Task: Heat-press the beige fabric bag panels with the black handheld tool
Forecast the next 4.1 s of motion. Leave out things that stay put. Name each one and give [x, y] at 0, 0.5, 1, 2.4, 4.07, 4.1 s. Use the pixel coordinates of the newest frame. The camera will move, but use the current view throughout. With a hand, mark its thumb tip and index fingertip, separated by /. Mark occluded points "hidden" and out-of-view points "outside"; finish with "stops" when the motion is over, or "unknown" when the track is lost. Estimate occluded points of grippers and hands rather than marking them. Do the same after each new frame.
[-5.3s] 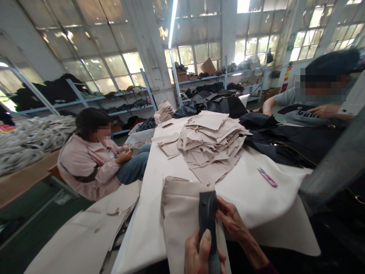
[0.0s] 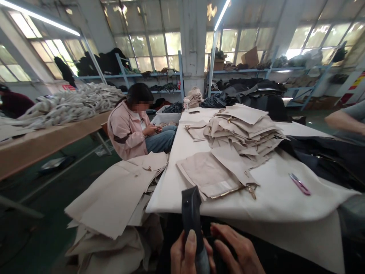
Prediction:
black handheld tool: hidden hidden [214, 207] [238, 201] [287, 211] [288, 212]
beige fabric bag panel: [214, 173] [214, 173] [210, 170] [203, 169] [225, 208] [224, 210]

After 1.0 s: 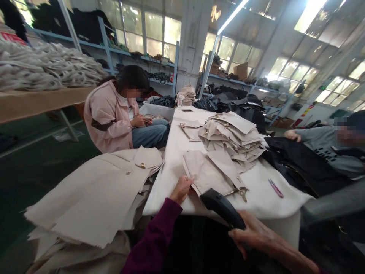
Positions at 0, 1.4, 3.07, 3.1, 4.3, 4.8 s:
black handheld tool: [224, 209] [244, 205] [286, 214] [287, 215] [291, 209] [286, 217]
beige fabric bag panel: [212, 173] [205, 171] [230, 211] [229, 212] [214, 212] [215, 169]
left hand: [198, 174]/[197, 181] [199, 176]/[197, 182] [243, 176]/[242, 184] [243, 178]/[243, 186] [225, 167]/[223, 170] [240, 183]/[246, 180]
right hand: [233, 234]/[230, 233] [248, 226]/[243, 219] unknown

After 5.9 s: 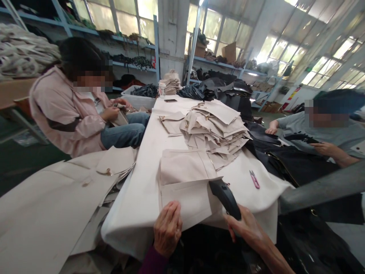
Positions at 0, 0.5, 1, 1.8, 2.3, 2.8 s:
black handheld tool: [226, 201] [228, 205] [186, 210] [219, 202] [237, 212] [258, 223]
beige fabric bag panel: [187, 185] [185, 185] [185, 183] [181, 183] [187, 151] [185, 181]
left hand: [176, 214]/[183, 205] [176, 215]/[182, 205] [166, 233]/[173, 220] [171, 197]/[177, 192] [183, 151]/[186, 151] [201, 207]/[207, 199]
right hand: [225, 214]/[229, 220] [226, 222]/[232, 228] [187, 232]/[193, 236] [216, 219]/[222, 225] unknown

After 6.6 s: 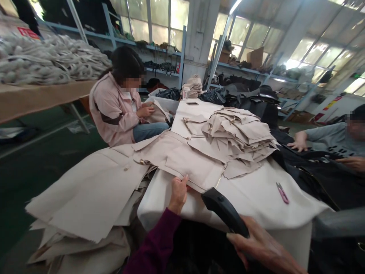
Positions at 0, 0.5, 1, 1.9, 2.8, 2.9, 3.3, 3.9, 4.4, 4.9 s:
black handheld tool: [226, 213] [233, 199] [240, 193] [244, 182] [285, 210] [287, 218] [292, 234] [358, 267] [309, 241] [339, 255]
beige fabric bag panel: [194, 164] [195, 163] [199, 175] [206, 200] [212, 212] [212, 213] [211, 211] [234, 220] [234, 223] [218, 173]
right hand: [229, 236]/[230, 237] [232, 217]/[234, 220] [232, 195]/[237, 204] [239, 185]/[241, 192] [274, 210]/[278, 224] [278, 221]/[283, 236] [285, 248]/[292, 263] outside [305, 261]/[308, 269] outside

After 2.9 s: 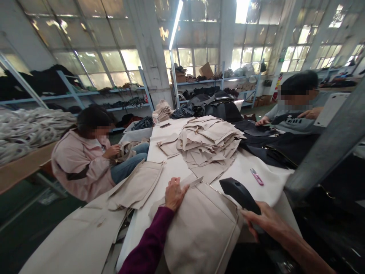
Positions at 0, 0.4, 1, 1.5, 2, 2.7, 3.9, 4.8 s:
black handheld tool: [245, 202] [251, 216] [280, 224] [255, 218] [274, 219] [219, 196] [262, 202] [241, 212]
beige fabric bag panel: [201, 228] [197, 227] [206, 231] [207, 234] [172, 192] [194, 227] [162, 172] [190, 195]
left hand: [188, 185]/[183, 182] [180, 181]/[179, 181] [199, 197]/[201, 207] [211, 210]/[216, 215] [172, 158]/[178, 161] [188, 195]/[195, 190] [177, 158]/[180, 159] [208, 213]/[211, 210]
right hand: [238, 210]/[247, 222] [247, 234]/[258, 245] [280, 255]/[288, 266] [254, 239]/[261, 245] [271, 241]/[277, 246] [216, 207]/[221, 214] [259, 216]/[271, 231] [239, 223]/[246, 230]

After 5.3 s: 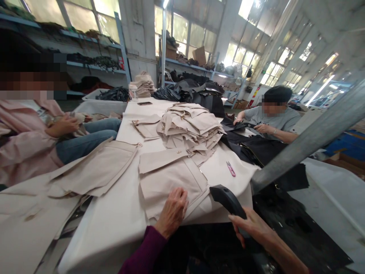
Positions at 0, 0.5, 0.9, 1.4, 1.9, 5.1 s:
black handheld tool: [230, 205] [247, 190] [208, 180] [196, 164] [190, 171] hidden
beige fabric bag panel: [170, 181] [173, 181] [177, 189] [176, 186] [171, 193] [120, 158]
beige fabric bag panel: [191, 116] [191, 116] [191, 116] [191, 116] [191, 116] [193, 200]
left hand: [186, 201]/[189, 197] [186, 201]/[189, 200] [174, 161]/[176, 160] [171, 162]/[173, 166] [171, 163]/[173, 168] [189, 233]/[183, 237]
right hand: [228, 214]/[235, 226] [241, 200]/[248, 212] [206, 189]/[210, 195] [190, 163]/[194, 170] [185, 174]/[189, 179] unknown

